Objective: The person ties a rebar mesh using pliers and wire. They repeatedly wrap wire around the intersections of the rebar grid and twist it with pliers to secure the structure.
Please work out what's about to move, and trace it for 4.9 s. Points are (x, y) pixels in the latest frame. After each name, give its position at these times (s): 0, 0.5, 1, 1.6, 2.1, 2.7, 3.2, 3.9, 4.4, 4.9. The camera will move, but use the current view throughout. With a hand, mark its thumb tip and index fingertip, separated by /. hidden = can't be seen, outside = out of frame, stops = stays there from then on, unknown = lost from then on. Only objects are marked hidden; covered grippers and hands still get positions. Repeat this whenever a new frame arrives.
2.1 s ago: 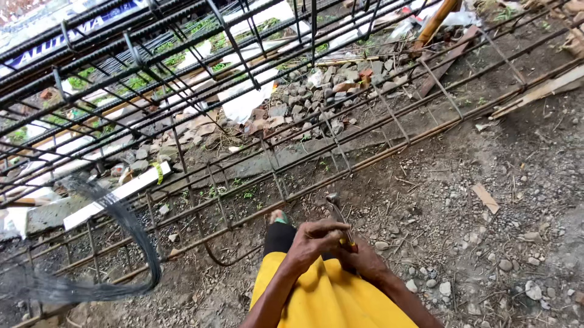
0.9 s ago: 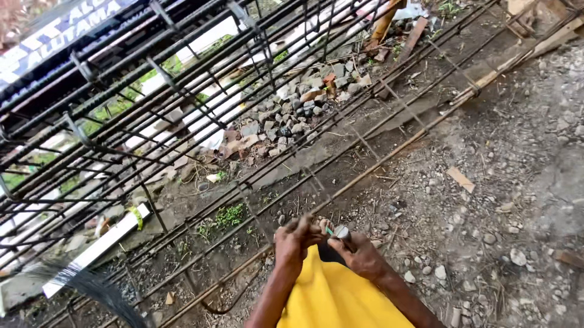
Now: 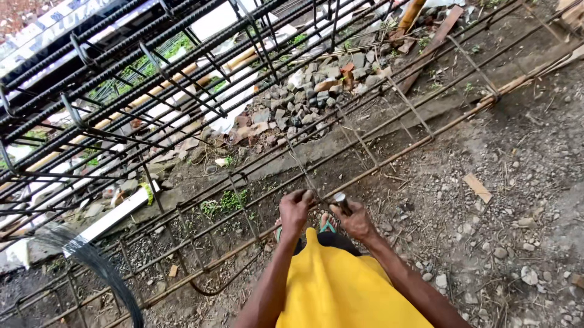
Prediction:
red-handled pliers: (344, 205) (335, 202) (340, 195) (338, 196) (337, 197) (330, 204) (344, 221) (323, 240) (353, 238) (341, 245)
left hand: (312, 190)/(309, 190) (313, 196)/(317, 199) (323, 199)/(321, 198) (323, 196)/(320, 201) (324, 199)/(322, 207) (321, 200)/(325, 200) (326, 200)/(327, 206) (326, 199)/(322, 204) (320, 224)/(319, 214) (326, 230)/(323, 226)
right hand: (332, 211)/(330, 208) (323, 205)/(324, 211) (318, 203)/(337, 205) (327, 206)/(326, 212) (335, 211)/(332, 213) (320, 209)/(328, 208) (321, 221)/(323, 221) (321, 247)/(323, 230) (352, 252)/(351, 244) (334, 245)/(334, 242)

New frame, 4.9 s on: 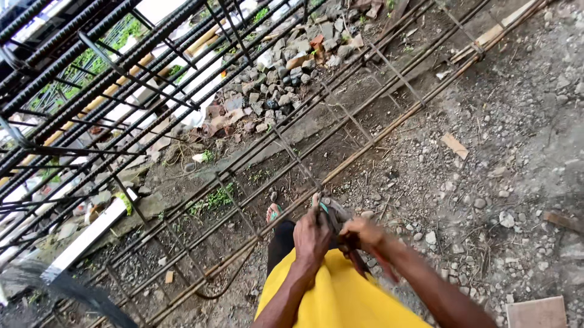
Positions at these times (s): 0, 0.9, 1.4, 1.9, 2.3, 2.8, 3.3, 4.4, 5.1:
red-handled pliers: (343, 228) (352, 223) (355, 235) (352, 233) (371, 199) (356, 196) (361, 201) (374, 192) (315, 165)
left hand: (325, 215)/(322, 211) (345, 190)/(347, 197) (354, 197)/(352, 210) (360, 205)/(353, 213) (360, 182)/(370, 183) (338, 188)/(340, 186) (342, 195)/(346, 198) (293, 189)/(297, 189) (257, 145)/(267, 149)
right hand: (336, 229)/(335, 225) (357, 250)/(362, 247) (359, 251)/(358, 250) (353, 256)/(366, 259) (371, 224)/(372, 225) (360, 219)/(358, 224) (371, 226)/(359, 223) (350, 196)/(350, 197) (300, 177)/(301, 183)

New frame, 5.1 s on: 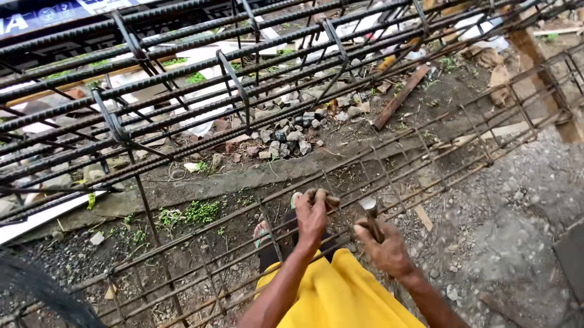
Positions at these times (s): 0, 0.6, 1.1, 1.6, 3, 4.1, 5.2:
red-handled pliers: (373, 223) (383, 198) (362, 184) (350, 184) (339, 170) (344, 182) (333, 170)
left hand: (323, 191)/(331, 196) (318, 183)/(321, 163) (311, 186)/(312, 180) (315, 182)/(310, 189) (316, 157)/(318, 164) (320, 187)/(315, 189) (326, 159)/(325, 165)
right hand: (357, 231)/(353, 235) (376, 205)/(373, 205) (361, 194)/(361, 193) (355, 196)/(348, 193) (334, 183)/(334, 189) (357, 196)/(360, 198) (331, 183)/(330, 187)

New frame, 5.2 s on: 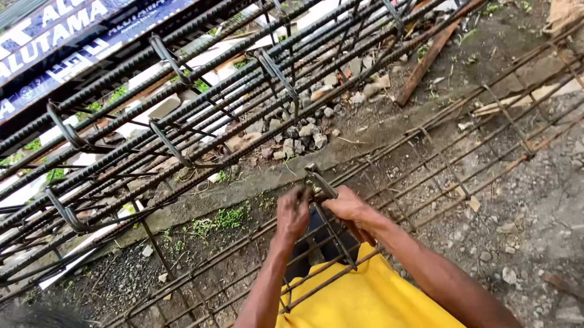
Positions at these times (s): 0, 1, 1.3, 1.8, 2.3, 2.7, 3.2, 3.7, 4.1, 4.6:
red-handled pliers: (328, 190) (326, 185) (327, 185) (326, 187) (321, 186) (332, 189) (301, 182) (330, 193) (366, 190) (359, 181)
left hand: (310, 189)/(311, 195) (309, 213)/(309, 203) (309, 215)/(308, 200) (305, 192)/(298, 186) (312, 190)/(310, 195) (309, 205)/(307, 197) (316, 205)/(309, 201) (314, 204)/(309, 201) (318, 199)/(318, 198) (308, 191)/(311, 192)
right hand: (326, 206)/(327, 208) (327, 202)/(327, 200) (322, 200)/(324, 203) (325, 203)/(326, 206) (326, 202)/(325, 206) (320, 198)/(324, 195) (315, 201)/(321, 197) (321, 212)/(330, 215) (363, 208)/(361, 195) (380, 197)/(363, 191)

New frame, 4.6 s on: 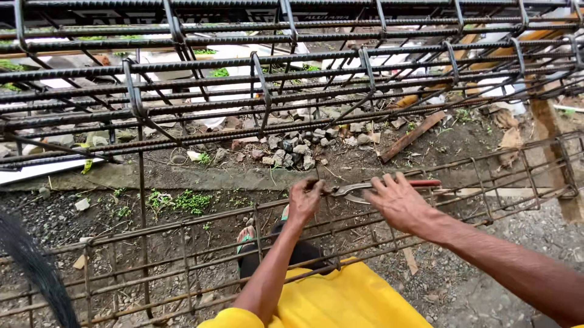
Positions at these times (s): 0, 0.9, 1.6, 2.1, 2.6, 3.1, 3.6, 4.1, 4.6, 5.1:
red-handled pliers: (374, 187) (371, 191) (372, 200) (371, 189) (384, 200) (382, 190) (384, 202) (386, 252) (331, 324) outside
left hand: (322, 183)/(323, 186) (323, 186)/(324, 188) (369, 210)/(366, 199) (365, 201)/(364, 186) (376, 207)/(382, 197) (373, 202)/(373, 187) (380, 203)/(369, 202) (377, 249)/(373, 240) (306, 314)/(305, 314) (348, 327)/(345, 326)
right hand: (389, 204)/(373, 196) (381, 207)/(371, 198) (367, 217)/(385, 211) (402, 198)/(388, 174) (382, 217)/(394, 222) (406, 207)/(398, 178) (404, 215)/(406, 211) (400, 271)/(398, 270) outside outside

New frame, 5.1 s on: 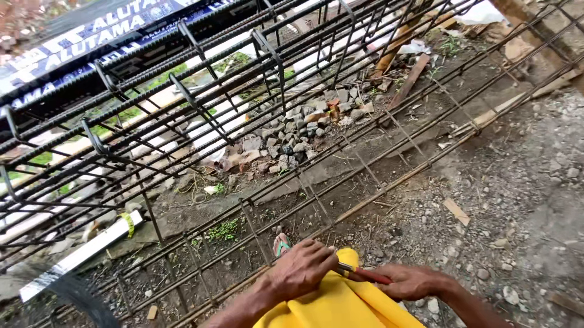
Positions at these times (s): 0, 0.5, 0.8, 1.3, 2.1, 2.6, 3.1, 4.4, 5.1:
red-handled pliers: (358, 272) (394, 296) (404, 297) (429, 243) (371, 269) (396, 224) hidden (430, 258) (409, 244)
bundle of dark tie wire: (84, 299) (84, 299) (84, 299) (84, 299) (84, 299) outside outside (283, 230) (307, 228)
left hand: (333, 263)/(331, 264) (376, 302)/(375, 301) (397, 318)/(388, 318) (358, 297)/(351, 306) (253, 279)/(250, 270) (127, 317)/outside outside/(103, 326) (285, 206)/(266, 220) (377, 204)/(382, 201)
right hand: (369, 284)/(352, 279) (412, 308)/(389, 302) (413, 311)/(398, 300) (413, 270)/(409, 242) (365, 280)/(361, 277) (382, 229)/(387, 225) unknown

